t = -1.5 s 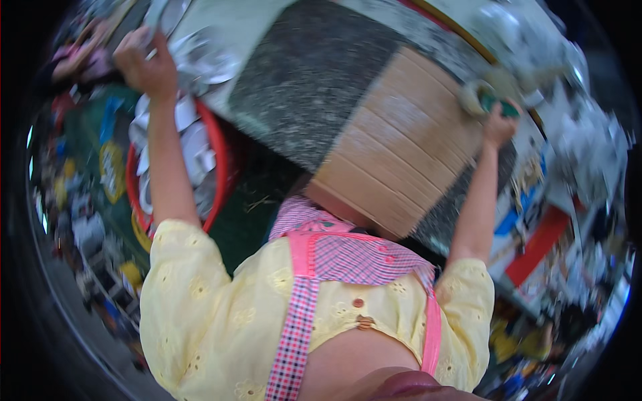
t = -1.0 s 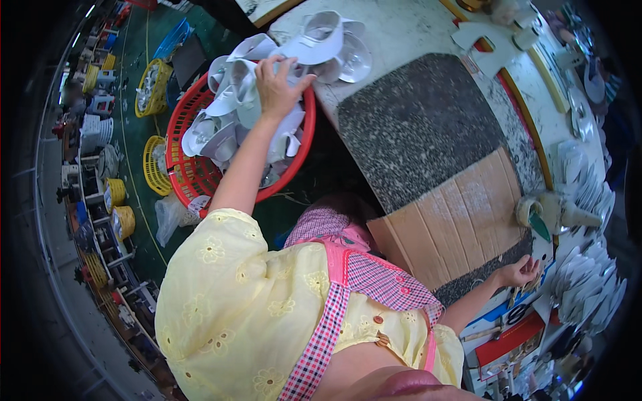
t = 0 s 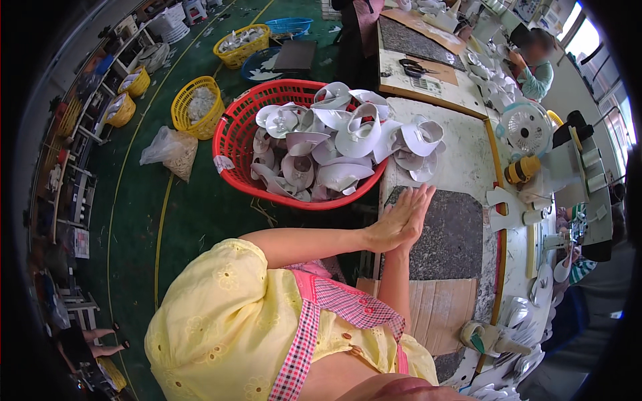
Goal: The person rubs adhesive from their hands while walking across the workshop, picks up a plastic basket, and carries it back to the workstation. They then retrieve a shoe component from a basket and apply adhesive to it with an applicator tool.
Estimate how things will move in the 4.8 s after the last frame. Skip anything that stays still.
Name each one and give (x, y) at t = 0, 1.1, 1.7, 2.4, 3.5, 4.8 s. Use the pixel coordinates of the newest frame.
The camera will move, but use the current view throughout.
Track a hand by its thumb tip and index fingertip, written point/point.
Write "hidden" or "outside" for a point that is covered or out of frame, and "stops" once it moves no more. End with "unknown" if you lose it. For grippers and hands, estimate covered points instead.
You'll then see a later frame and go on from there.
left hand: (416, 232)/(426, 193) (275, 146)/(284, 115) (185, 126)/(189, 106) (143, 129)/(137, 111) (146, 82)/(144, 73) (146, 92)/(150, 87)
right hand: (426, 207)/(430, 190) (298, 78)/(274, 89) (198, 87)/(193, 105) (140, 107)/(141, 122) (143, 72)/(141, 82) (161, 72)/(149, 78)

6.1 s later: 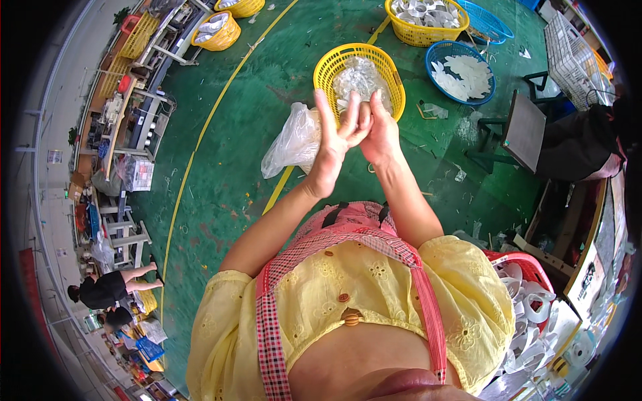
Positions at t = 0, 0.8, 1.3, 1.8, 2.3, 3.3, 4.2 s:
left hand: (322, 151)/(317, 91) (315, 92)/(315, 63) (380, 131)/(379, 92) (361, 128)/(345, 87) (348, 119)/(346, 90) unknown
right hand: (381, 94)/(358, 110) (385, 100)/(372, 109) (392, 101)/(372, 106) (368, 110)/(361, 91) (393, 88)/(367, 109) (378, 88)/(366, 94) (373, 119)/(372, 122)

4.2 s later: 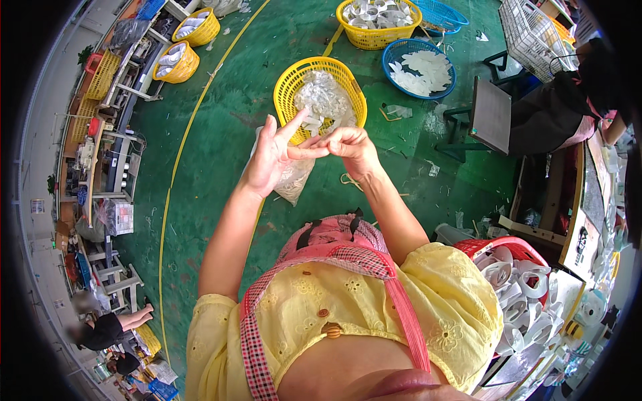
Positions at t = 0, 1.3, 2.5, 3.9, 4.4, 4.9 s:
left hand: (266, 115)/(304, 111) (345, 177)/(370, 156) (349, 193)/(382, 180) (308, 100)/(350, 76) (308, 117)/(340, 90) (308, 102)/(362, 91)
right hand: (329, 143)/(329, 145) (365, 153)/(350, 148) (390, 174)/(385, 175) (403, 149)/(377, 127) (380, 143)/(364, 147) (392, 150)/(378, 144)

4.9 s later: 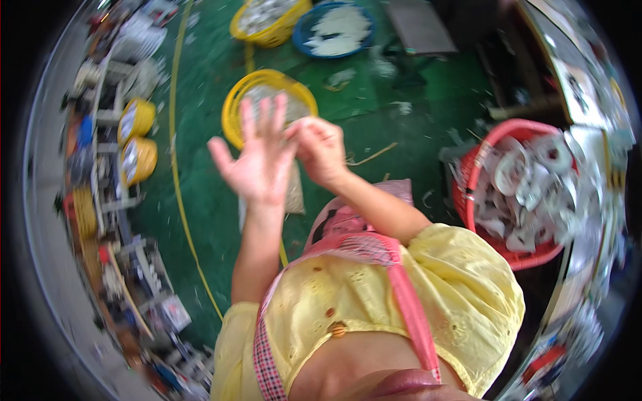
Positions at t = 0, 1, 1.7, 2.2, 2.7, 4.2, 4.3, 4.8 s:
left hand: (208, 143)/(244, 100) (234, 115)/(279, 79) (226, 115)/(269, 83) (249, 80)/(284, 60) (307, 74)/(305, 65) (228, 16)/(240, 14) (229, 7)/(239, 7) outside
right hand: (299, 129)/(286, 132) (353, 96)/(337, 88) (321, 119)/(317, 119) (328, 86)/(327, 93) (307, 75)/(307, 54) (249, 13)/(234, 6) (243, 11)/(232, 4) outside/(221, 3)

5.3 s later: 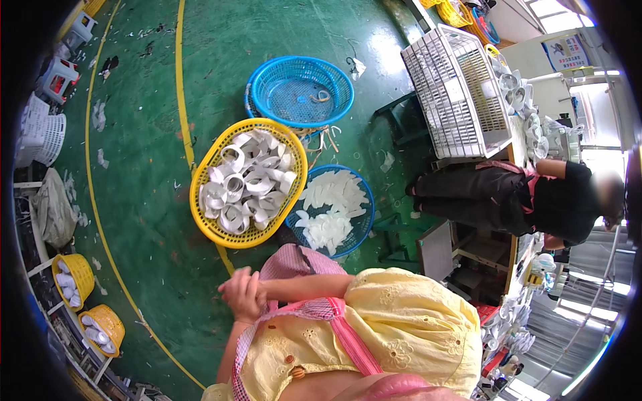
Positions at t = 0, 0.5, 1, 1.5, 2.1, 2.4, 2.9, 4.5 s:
light blue plastic basket: (301, 90) (301, 90) (303, 102) (300, 100) (273, 203) (286, 204) (350, 198) (147, 223)
small coiled pale strip: (320, 96) (320, 96) (319, 95) (317, 108) (300, 202) (317, 201) (375, 179) hidden
left hand: (255, 289)/(248, 275) (235, 333)/(235, 333) (232, 330)/(234, 332) (231, 253)/(234, 251) (196, 213)/(195, 196) (210, 250)/(203, 218) (263, 289)/(260, 243) (112, 278)/(104, 262)
right hand: (232, 283)/(227, 284) (315, 157)/(317, 160) (318, 118)/(316, 123) (326, 149)/(327, 156) (318, 265)/(313, 265) (345, 267)/(357, 261) (360, 185)/(372, 183) (228, 247)/(226, 246)

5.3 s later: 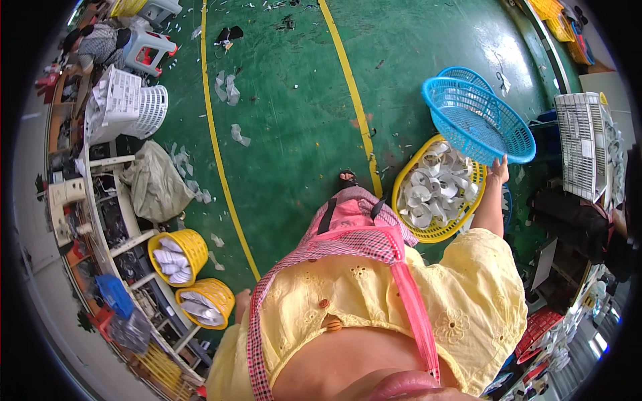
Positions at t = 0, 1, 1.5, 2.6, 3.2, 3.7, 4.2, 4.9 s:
left hand: (252, 288)/(252, 291) (180, 24)/(175, 24) outside/(184, 3) unknown
right hand: (501, 150)/(499, 153) outside outside unknown

